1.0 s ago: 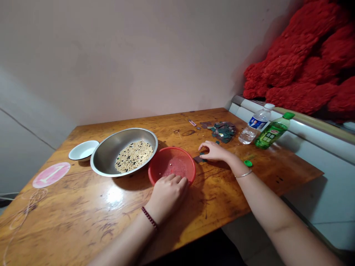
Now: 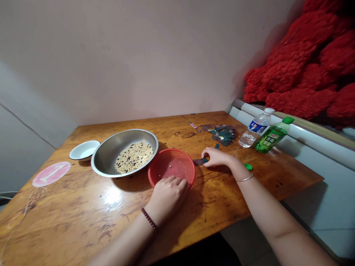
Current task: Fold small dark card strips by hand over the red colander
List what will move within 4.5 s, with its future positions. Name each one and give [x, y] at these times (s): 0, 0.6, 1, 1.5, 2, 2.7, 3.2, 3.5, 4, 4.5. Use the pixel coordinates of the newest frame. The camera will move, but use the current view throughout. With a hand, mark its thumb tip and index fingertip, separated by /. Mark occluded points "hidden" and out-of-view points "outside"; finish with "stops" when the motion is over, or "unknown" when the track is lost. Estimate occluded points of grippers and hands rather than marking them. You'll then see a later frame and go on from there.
red plastic colander: [171, 169] [171, 169] [171, 169] [171, 169] [172, 170] [174, 174] [171, 177] [170, 178] [168, 177] [178, 182]
dark brown rectangular card: [199, 162] [198, 163] [196, 156] [195, 154] [195, 152] [199, 146] [200, 147] [199, 148] [201, 143] [177, 160]
small dark green card strip: [205, 160] [204, 157] [208, 149] hidden hidden hidden hidden hidden hidden [201, 149]
left hand: [182, 187]/[181, 192] [183, 187]/[181, 191] [182, 187]/[181, 191] [183, 188]/[182, 191] [179, 181]/[179, 183] [167, 176]/[165, 178] [157, 181]/[160, 184] [157, 178]/[160, 181] [160, 175]/[161, 179] [165, 172]/[165, 174]
right hand: [206, 164]/[203, 159] [203, 163]/[201, 156] [210, 148]/[204, 146] [194, 160]/[195, 149] [195, 154]/[194, 150] [198, 147]/[199, 149] [199, 147]/[199, 148] [198, 148]/[198, 148] [201, 144]/[201, 144] [177, 162]/[174, 162]

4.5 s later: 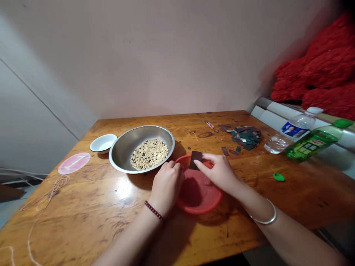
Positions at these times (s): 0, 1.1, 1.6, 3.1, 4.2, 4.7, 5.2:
dark brown rectangular card: [196, 160] [194, 171] stops
left hand: [182, 171]/[181, 174] [193, 174]/[194, 176] [192, 174]/[194, 177] [191, 172]/[192, 175] stops
right hand: [196, 162]/[193, 162] [195, 166]/[196, 175] stops

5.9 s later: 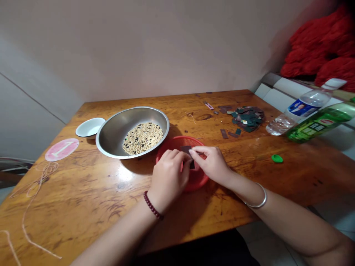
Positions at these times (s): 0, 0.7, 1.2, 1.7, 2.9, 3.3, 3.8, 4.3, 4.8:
dark brown rectangular card: [188, 157] [190, 152] [192, 148] [193, 147] [191, 149] [190, 149] [192, 145] [195, 145] [196, 146]
left hand: [184, 157]/[185, 160] [181, 148]/[180, 148] [190, 153]/[184, 149] [193, 155]/[187, 148] [186, 155]/[187, 154] stops
right hand: [190, 151]/[189, 159] [193, 146]/[193, 155] [196, 142]/[197, 152] [197, 141]/[198, 151] [195, 144]/[193, 152] [193, 145]/[192, 154] [196, 141]/[196, 147] [189, 148]/[189, 152] [190, 149]/[187, 150]

